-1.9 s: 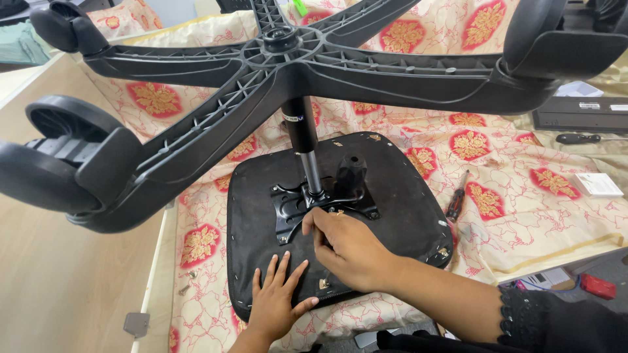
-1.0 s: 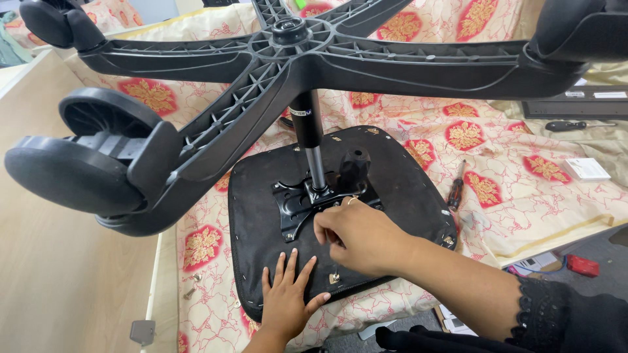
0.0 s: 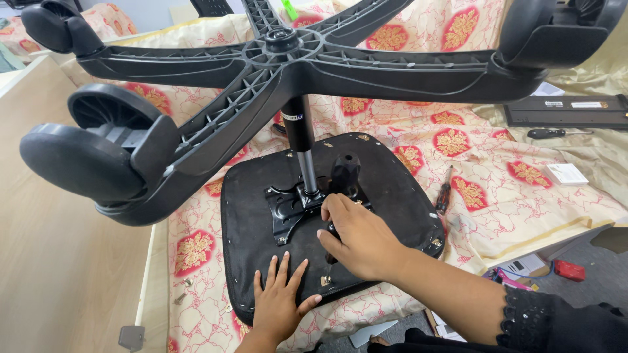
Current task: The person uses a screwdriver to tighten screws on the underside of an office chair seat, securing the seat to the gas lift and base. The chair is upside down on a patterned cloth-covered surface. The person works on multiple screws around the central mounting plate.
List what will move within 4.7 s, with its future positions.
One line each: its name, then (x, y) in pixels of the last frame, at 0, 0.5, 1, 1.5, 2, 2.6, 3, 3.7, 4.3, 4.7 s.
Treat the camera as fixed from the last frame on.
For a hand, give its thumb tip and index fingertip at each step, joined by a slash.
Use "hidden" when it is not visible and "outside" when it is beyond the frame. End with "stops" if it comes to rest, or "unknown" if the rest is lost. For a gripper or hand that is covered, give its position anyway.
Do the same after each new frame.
black-handled screwdriver: (332, 255) (333, 250) (332, 253) (337, 252) (331, 255) (325, 251) (326, 252) (328, 242) (325, 241) (336, 251)
right hand: (319, 233)/(328, 217) (331, 249)/(329, 233) (313, 228)/(311, 219) (328, 238)/(336, 221) (328, 251)/(322, 244) (316, 252)/(309, 231) (325, 250)/(318, 234) (321, 240)/(320, 226) (317, 242)/(312, 223) (323, 227)/(328, 210)

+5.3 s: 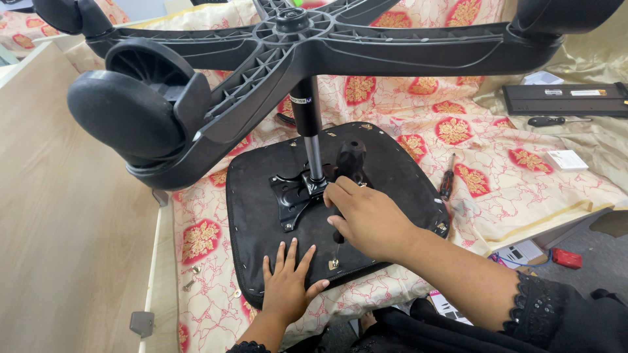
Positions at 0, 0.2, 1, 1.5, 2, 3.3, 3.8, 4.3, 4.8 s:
black-handled screwdriver: (339, 234) (340, 233) (336, 239) (340, 234) (340, 237) (337, 227) (353, 233) (349, 233) (351, 239)
right hand: (332, 222)/(332, 204) (346, 229)/(337, 221) (328, 239)/(328, 221) (324, 217)/(328, 205) (328, 225)/(347, 209) (331, 231)/(330, 222) (348, 204)/(354, 190) (349, 220)/(338, 216) (337, 213)/(347, 203)

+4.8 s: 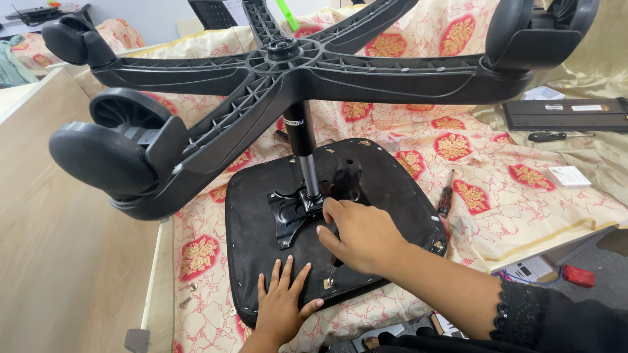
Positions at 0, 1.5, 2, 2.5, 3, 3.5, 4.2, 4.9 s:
left hand: (324, 302)/(309, 263) (322, 301)/(308, 262) (323, 301)/(309, 262) (323, 301)/(309, 263) (323, 302)/(308, 263) (325, 294)/(321, 262) (335, 286)/(332, 280) (335, 284)/(334, 273)
right hand: (325, 232)/(334, 222) (330, 235)/(327, 216) (312, 240)/(312, 225) (323, 246)/(325, 229) (317, 240)/(312, 220) (347, 258)/(331, 258) (341, 250)/(333, 238) (326, 236)/(334, 214)

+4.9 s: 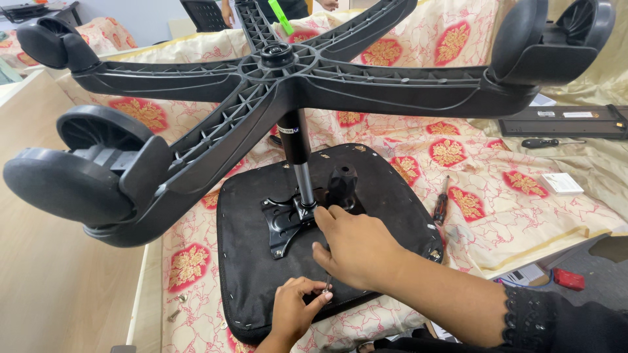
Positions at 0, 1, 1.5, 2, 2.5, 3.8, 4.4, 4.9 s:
right hand: (321, 249)/(329, 226) (328, 262)/(331, 238) (306, 261)/(302, 247) (320, 255)/(328, 227) (308, 264)/(309, 258) (312, 266)/(303, 251) (334, 270)/(320, 266) (306, 264)/(313, 244)

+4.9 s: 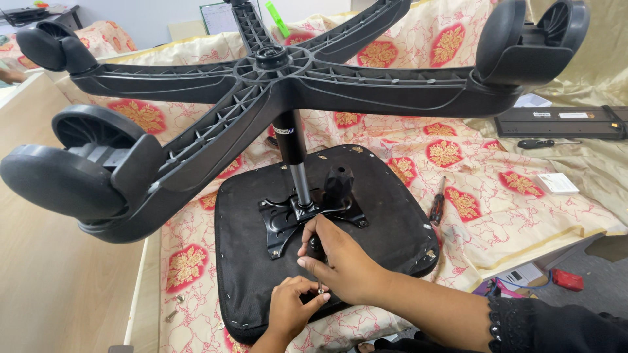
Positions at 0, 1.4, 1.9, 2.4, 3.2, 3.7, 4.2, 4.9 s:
right hand: (300, 261)/(307, 242) (315, 263)/(322, 250) (312, 255)/(329, 229) (326, 275)/(316, 264) (319, 265)/(321, 239) (312, 271)/(310, 259) (321, 258)/(324, 223) (320, 258)/(323, 248)

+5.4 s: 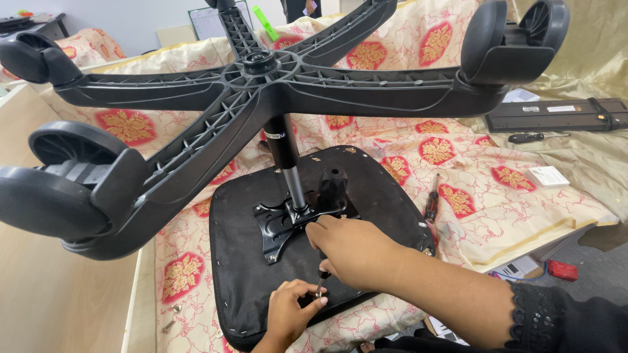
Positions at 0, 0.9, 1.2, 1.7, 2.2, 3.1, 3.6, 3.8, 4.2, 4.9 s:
black-handled screwdriver: (325, 267) (315, 263) (302, 278) (316, 260) (307, 263) (312, 257) (317, 263) (314, 262) (320, 265) (356, 214)
right hand: (326, 271)/(320, 247) (293, 255)/(305, 237) (298, 283)/(305, 276) (312, 273)/(313, 262) (306, 282)/(301, 251) (289, 261)/(315, 259) (303, 265)/(315, 249) (314, 271)/(313, 261) (329, 266)/(321, 260) (360, 192)/(371, 177)

